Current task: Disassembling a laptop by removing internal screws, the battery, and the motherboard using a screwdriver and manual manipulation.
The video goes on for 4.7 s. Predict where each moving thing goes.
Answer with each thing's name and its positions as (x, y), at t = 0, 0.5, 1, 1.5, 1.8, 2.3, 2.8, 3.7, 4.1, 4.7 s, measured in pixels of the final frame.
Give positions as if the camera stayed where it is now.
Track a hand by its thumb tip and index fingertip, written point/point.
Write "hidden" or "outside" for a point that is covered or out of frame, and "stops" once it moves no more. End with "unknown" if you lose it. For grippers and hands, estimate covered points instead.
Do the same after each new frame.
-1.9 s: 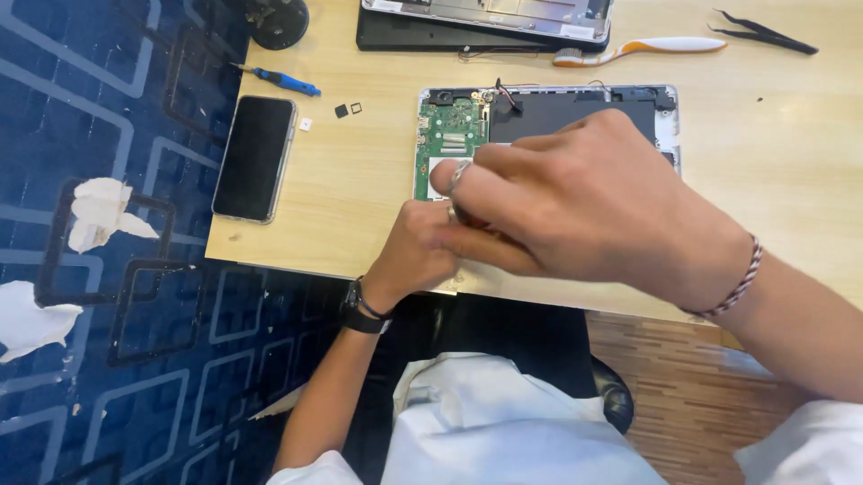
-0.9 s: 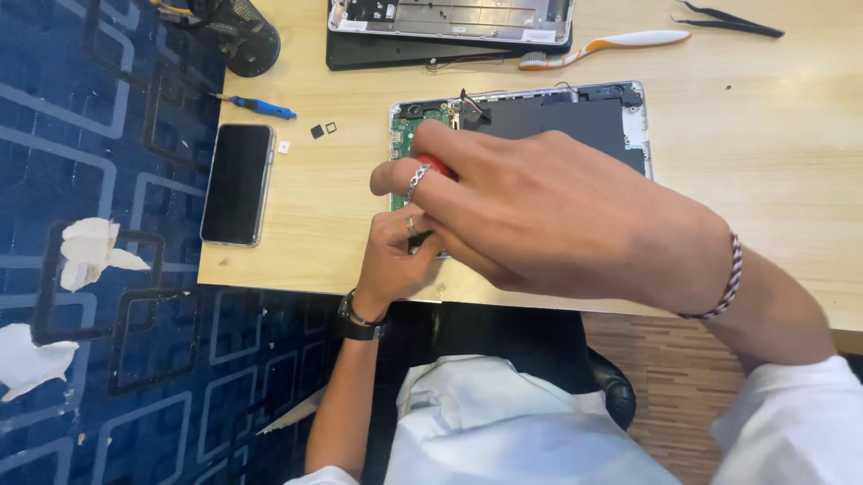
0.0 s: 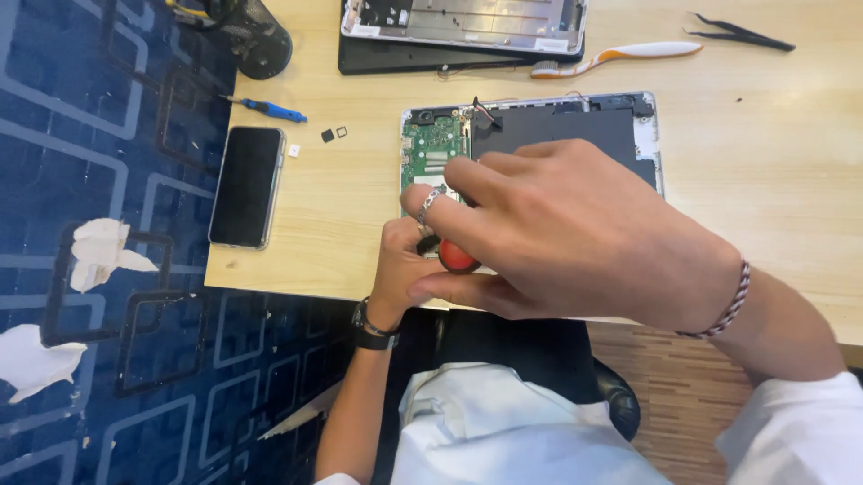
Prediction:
red and black screwdriver: (457, 255) (468, 192) (466, 205) (465, 219) (528, 188) (611, 105) outside (482, 96) stops
left hand: (470, 248)/(438, 257) (465, 235)/(447, 244) (465, 242)/(450, 249) (474, 245)/(460, 223) (476, 248)/(473, 223) (470, 182)/(462, 178) (446, 20)/outside (431, 50)/(430, 49) stops
right hand: (414, 291)/(433, 209) (420, 245)/(449, 197) (424, 261)/(470, 204) (436, 219)/(482, 206) (525, 149)/(556, 138) (637, 66)/(692, 13) outside (486, 69)/(487, 8) (497, 75)/(492, 16) (495, 77)/(493, 17)

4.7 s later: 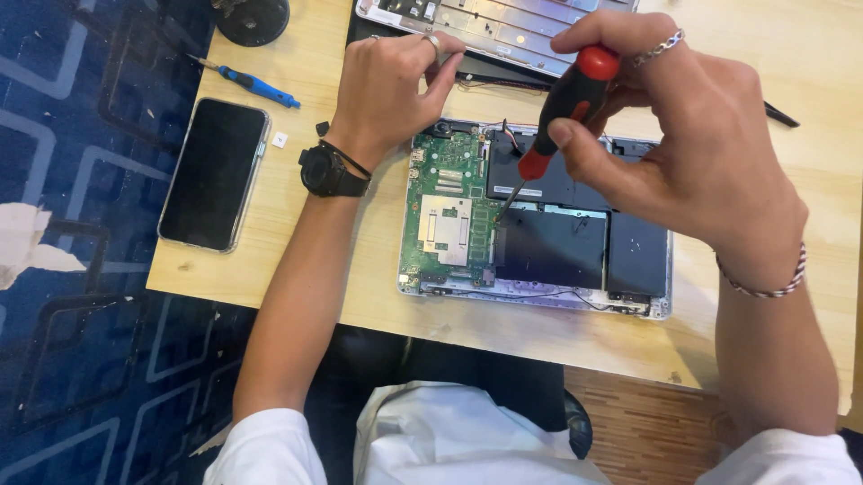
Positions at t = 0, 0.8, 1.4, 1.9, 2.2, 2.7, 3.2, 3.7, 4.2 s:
red and black screwdriver: (546, 143) (548, 161) (553, 202) (563, 204) (564, 200) (570, 196) (563, 194) (564, 190) (591, 169)
left hand: (459, 57)/(454, 60) (469, 68)/(470, 75) (511, 206)/(509, 214) (519, 218)/(511, 207) (531, 217)/(541, 220) (542, 216)/(518, 205) (534, 224)/(507, 207) (512, 215)/(500, 207) (508, 230)/(524, 193)
right hand: (560, 119)/(577, 53) (574, 168)/(575, 101) (538, 211)/(550, 192) (540, 241)/(595, 189) (587, 214)/(573, 186) (536, 222)/(589, 163) (525, 236)/(554, 157) (498, 234)/(579, 135) (582, 160)/(622, 122)

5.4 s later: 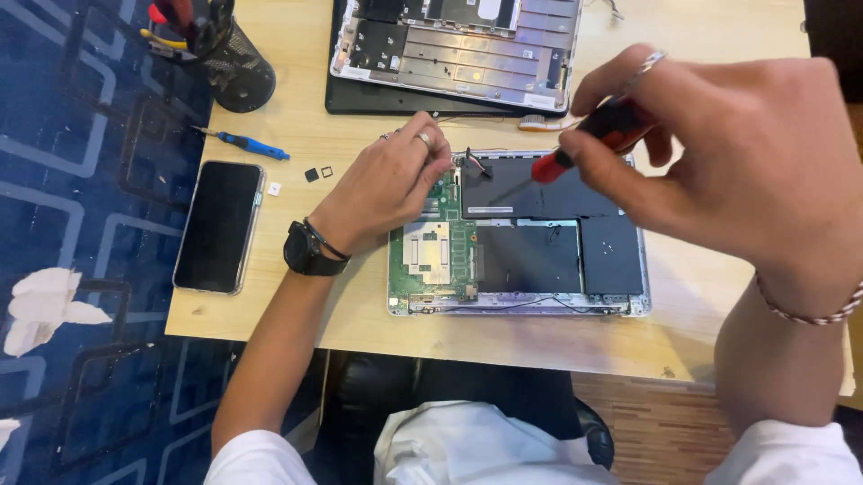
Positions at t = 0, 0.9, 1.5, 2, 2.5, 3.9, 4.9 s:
red and black screwdriver: (561, 159) (534, 3) hidden hidden hidden (844, 322) (727, 296)
left hand: (451, 160)/(435, 168) (428, 26)/(424, 32) (429, 44)/(433, 46) (376, 27)/(381, 19) (427, 62)/(401, 90) (493, 160)/(467, 152) (493, 162)/(468, 155)
right hand: (571, 127)/(591, 114) outside unknown

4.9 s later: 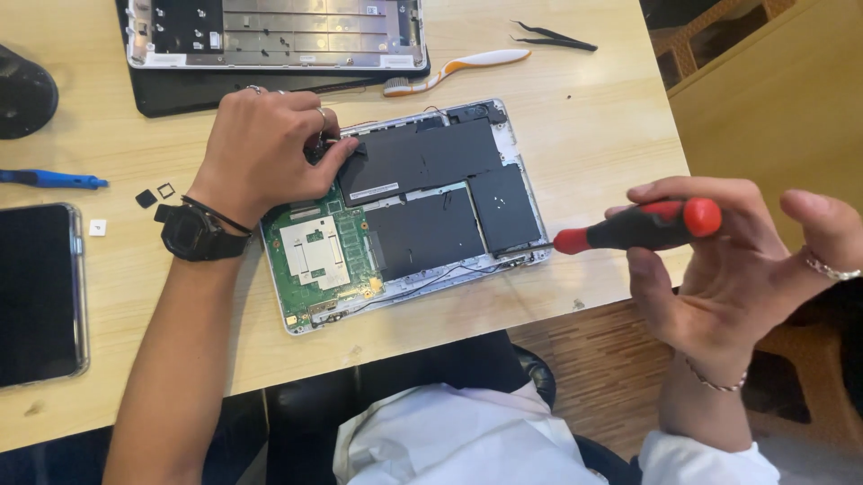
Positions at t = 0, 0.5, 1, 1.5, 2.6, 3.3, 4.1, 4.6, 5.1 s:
red and black screwdriver: (593, 236) (556, 218) (627, 51) (633, 57) (554, 78) (417, 22) (448, 98) (499, 78) (490, 41)
left hand: (356, 142)/(328, 139) (391, 142)/(385, 98) (379, 141)/(379, 121) (376, 137)/(380, 114) (335, 90)/(345, 59) (355, 146)/(338, 140) (362, 116)/(339, 130) (363, 135)/(352, 144) (332, 176)/(349, 172)
right hand: (649, 243)/(741, 193) (600, 224)/(597, 192) outside outside/(688, 9) (588, 55)/(625, 49) outside (474, 85)/(521, 20) (533, 32)/outside outside

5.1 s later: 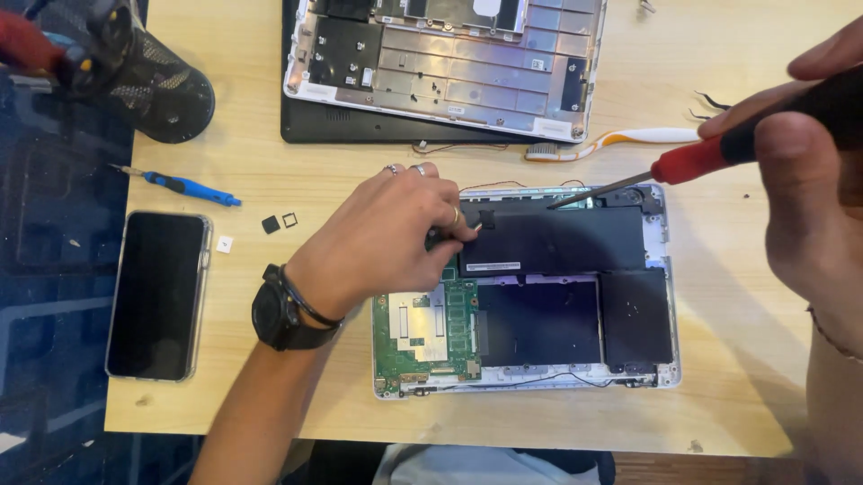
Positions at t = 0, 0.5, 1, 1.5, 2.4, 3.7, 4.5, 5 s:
red and black screwdriver: (701, 158) (638, 148) (571, 170) (563, 176) (525, 177) (464, 160) (475, 193) (490, 187)
left hand: (454, 243)/(471, 238) (445, 276)/(465, 241) (442, 275)/(463, 241) (440, 258)/(463, 243) (431, 213)/(448, 220) (477, 181)/(433, 178) (477, 195)/(478, 190) (485, 204)/(466, 185)
right hand: (794, 104)/(796, 68) (691, 121)/(751, 86) (594, 177)/(714, 168) (595, 160)/(690, 156) (534, 169)/(588, 163) (455, 171)/(452, 89) (543, 221)/(426, 157) (444, 194)/(493, 165)

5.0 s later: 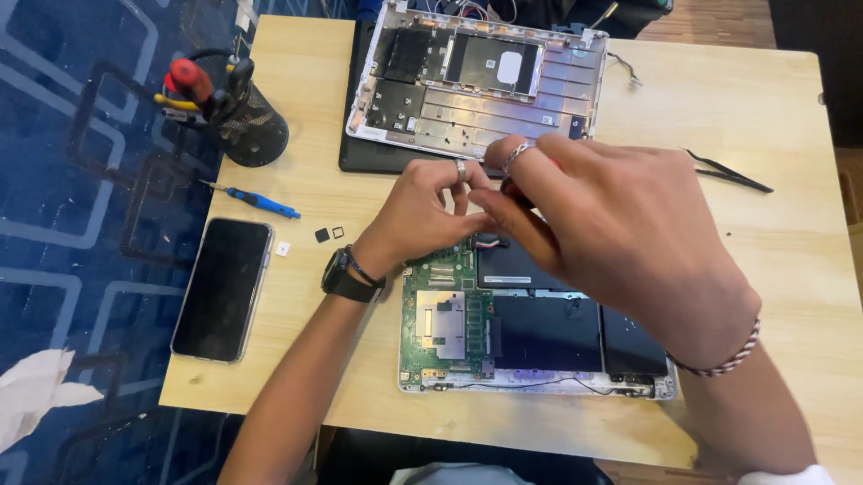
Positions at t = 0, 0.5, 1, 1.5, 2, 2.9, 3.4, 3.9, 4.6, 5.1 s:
red and black screwdriver: (510, 191) (511, 179) (466, 164) (511, 170) (527, 169) (567, 154) (623, 75) (810, 54) (789, 211) (770, 210)
left hand: (503, 223)/(488, 208) (493, 210)/(469, 211) (483, 209)/(456, 201) (491, 200)/(458, 207) (500, 222)/(467, 209) (484, 212)/(477, 204) (448, 150)/(448, 145) (412, 124)/(419, 108) (517, 222)/(506, 191) (523, 291)/(551, 241)
right hand: (478, 194)/(512, 177) (477, 214)/(509, 123) (444, 208)/(477, 110) (465, 178)/(485, 99) (485, 179)/(525, 119) (604, 130)/(633, 86) (695, 60)/(771, 19) outside outside outside

